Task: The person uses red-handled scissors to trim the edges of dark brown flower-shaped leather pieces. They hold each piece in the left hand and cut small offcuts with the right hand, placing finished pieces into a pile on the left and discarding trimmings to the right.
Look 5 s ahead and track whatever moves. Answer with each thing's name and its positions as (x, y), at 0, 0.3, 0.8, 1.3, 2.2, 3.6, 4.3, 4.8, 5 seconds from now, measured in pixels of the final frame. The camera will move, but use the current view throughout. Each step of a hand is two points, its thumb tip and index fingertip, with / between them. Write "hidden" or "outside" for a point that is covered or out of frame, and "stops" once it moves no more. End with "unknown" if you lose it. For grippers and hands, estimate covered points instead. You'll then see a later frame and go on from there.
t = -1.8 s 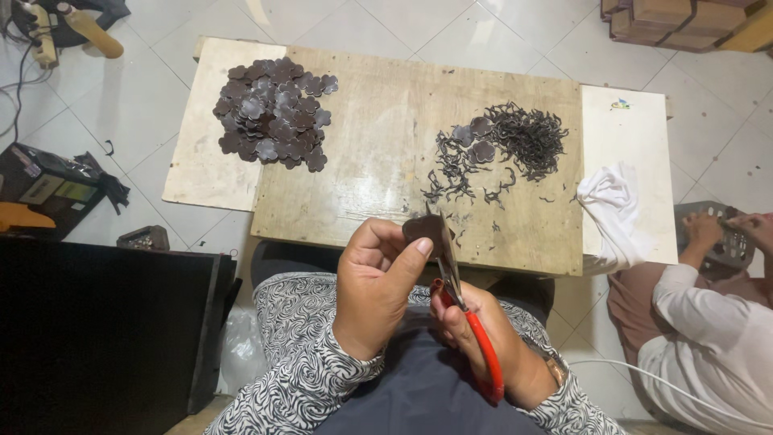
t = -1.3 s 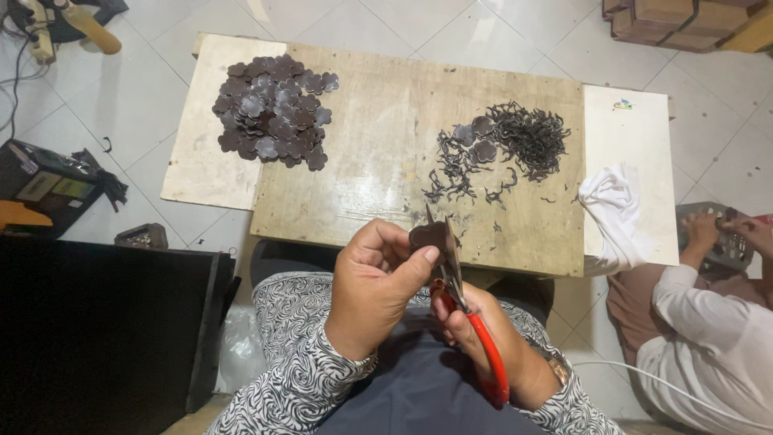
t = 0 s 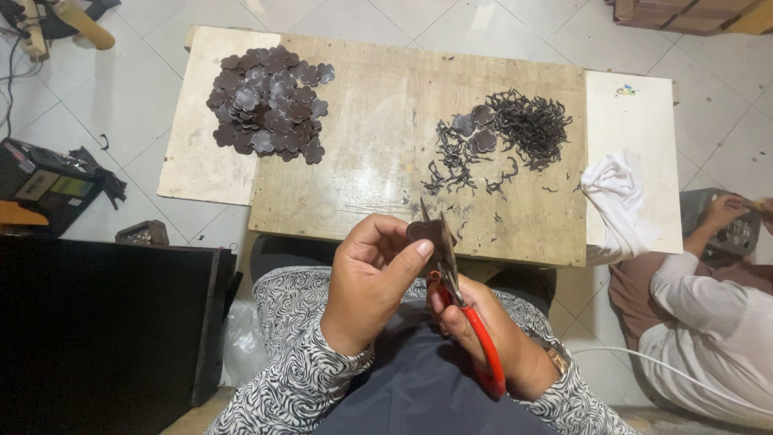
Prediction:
red-handled scissors: (455, 294) (458, 286) (450, 284) (448, 281) (452, 274) (444, 278) (445, 276) (440, 272) (436, 274)
dark brown flower-shaped leather piece: (428, 238) (433, 243) (426, 239) (429, 245) (432, 237) (405, 232) (401, 222) (404, 215) (402, 214)
left hand: (422, 246)/(415, 240) (429, 251)/(427, 248) (420, 239)/(418, 233) (423, 241)/(419, 239) (425, 241)/(416, 243) (399, 229)/(399, 223) (406, 225)/(403, 217) (403, 221)/(408, 209) (405, 220)/(403, 208)
right hand: (448, 312)/(435, 311) (462, 306)/(427, 304) (448, 301)/(421, 299) (446, 298)/(415, 295) (442, 284)/(432, 296) (436, 287)/(435, 305) (434, 282)/(435, 304) (433, 285)/(422, 287) (426, 292)/(416, 287)

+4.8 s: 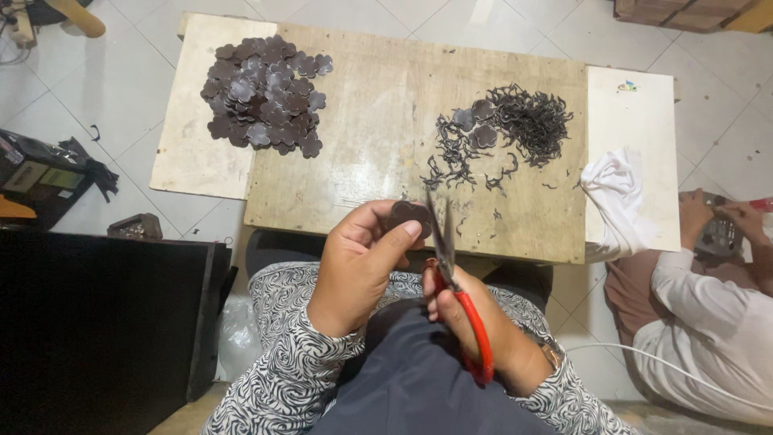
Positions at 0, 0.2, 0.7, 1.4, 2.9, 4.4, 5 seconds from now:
dark brown flower-shaped leather piece: (411, 220) (409, 219) (425, 225) (424, 220) (411, 218) (420, 232) (424, 239)
left hand: (410, 227)/(415, 214) (412, 227)/(410, 213) (429, 228)/(420, 225) (424, 223)/(421, 216) (416, 227)/(403, 198) (418, 240)/(407, 227) (423, 244)/(412, 240)
right hand: (443, 296)/(430, 295) (435, 303)/(423, 296) (442, 291)/(424, 293) (446, 291)/(427, 293) (438, 288)/(428, 301) (449, 301)/(420, 301) (460, 303)/(417, 298)

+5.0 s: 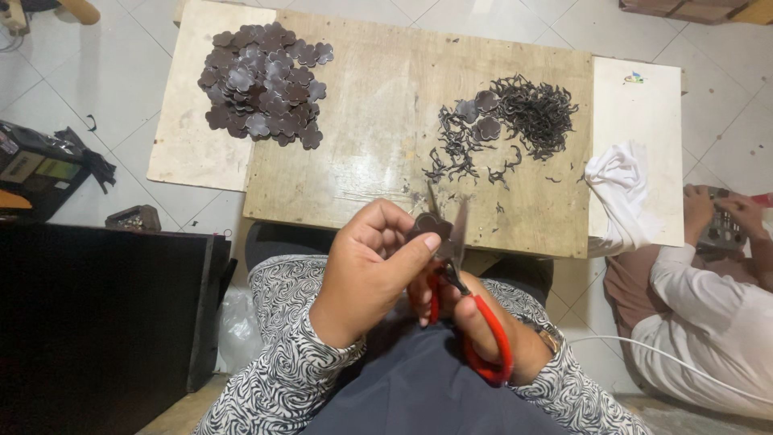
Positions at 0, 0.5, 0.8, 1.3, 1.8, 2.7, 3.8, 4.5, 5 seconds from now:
red-handled scissors: (457, 282) (455, 285) (453, 285) (449, 282) (448, 277) (449, 269) (440, 264) (450, 254) (439, 269)
dark brown flower-shaped leather piece: (431, 234) (431, 245) (431, 242) (427, 244) (429, 241) (432, 231) (405, 227) (394, 212) (404, 218)
left hand: (430, 240)/(419, 235) (431, 251)/(422, 244) (429, 247)/(422, 239) (425, 248)/(416, 245) (425, 238)/(424, 231) (423, 233)/(417, 235) (401, 219)/(400, 215) (398, 215)/(406, 204) (406, 226)/(400, 200)
right hand: (470, 302)/(423, 295) (459, 316)/(418, 293) (464, 314)/(413, 280) (455, 312)/(409, 280) (452, 302)/(411, 283) (444, 278)/(429, 292) (430, 274)/(429, 288) (439, 261)/(434, 280) (429, 285)/(412, 270)

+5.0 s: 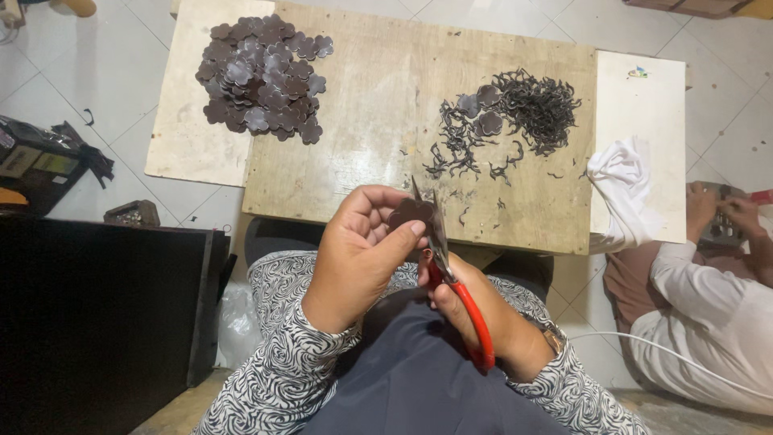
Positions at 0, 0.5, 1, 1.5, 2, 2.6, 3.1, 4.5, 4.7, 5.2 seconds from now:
dark brown flower-shaped leather piece: (412, 219) (409, 220) (404, 216) (402, 214) (406, 219) (406, 219) (421, 230) (427, 227) (419, 229) (411, 229)
left hand: (414, 227)/(408, 200) (414, 230)/(399, 200) (412, 226)/(397, 196) (409, 222)/(391, 189) (411, 231)/(393, 190) (411, 225)/(403, 221) (425, 235)/(424, 235) (421, 224)/(415, 220) (414, 224)/(409, 220) (404, 219)/(403, 215)
right hand: (437, 289)/(418, 272) (434, 289)/(419, 279) (435, 288)/(429, 287) (435, 283)/(434, 288) (439, 298)/(428, 290) (437, 296)/(433, 292) (456, 288)/(422, 280) (446, 276)/(436, 286) (442, 276)/(435, 287) (437, 274)/(435, 289)

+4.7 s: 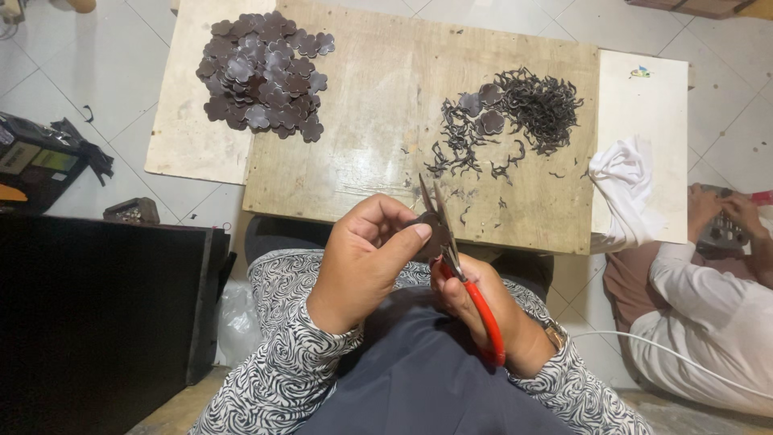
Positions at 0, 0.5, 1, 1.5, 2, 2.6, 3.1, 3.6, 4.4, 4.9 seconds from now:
dark brown flower-shaped leather piece: (426, 236) (418, 236) (404, 220) (408, 223) (405, 224) (400, 215) stops
left hand: (421, 231)/(416, 227) (411, 225)/(410, 222) (413, 224)/(410, 212) (418, 224)/(411, 216) (417, 227)/(411, 218) (410, 221)/(405, 211) (413, 221)/(408, 209) (404, 220)/(395, 197) (403, 226)/(387, 195) (399, 223)/(381, 191)

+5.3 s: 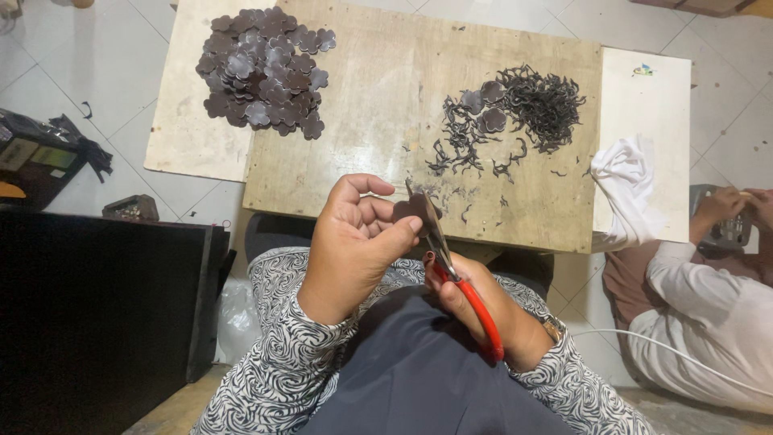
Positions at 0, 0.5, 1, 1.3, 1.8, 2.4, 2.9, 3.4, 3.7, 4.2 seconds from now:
red-handled scissors: (449, 269) (450, 266) (454, 265) (457, 263) (457, 260) (456, 256) (453, 255) (456, 255) (455, 253) (447, 254)
dark brown flower-shaped leather piece: (412, 214) (412, 210) (423, 220) (425, 218) (429, 225) (432, 222) (426, 219) (430, 219) (425, 214) (411, 218)
left hand: (410, 222)/(390, 189) (410, 217)/(393, 187) (425, 224)/(422, 220) (424, 224)/(423, 216) (423, 221)/(420, 217) (425, 221)/(420, 222) (419, 216)/(414, 217) (424, 217)/(418, 218) (416, 210)/(413, 209) (405, 208)/(399, 208)
right hand: (442, 287)/(431, 286) (440, 277)/(435, 288) (457, 280)/(418, 265) (457, 275)/(424, 273) (462, 278)/(425, 278) (450, 264)/(438, 279) (447, 264)/(441, 281) (452, 263)/(439, 279) (451, 263)/(446, 284) (443, 270)/(438, 281)

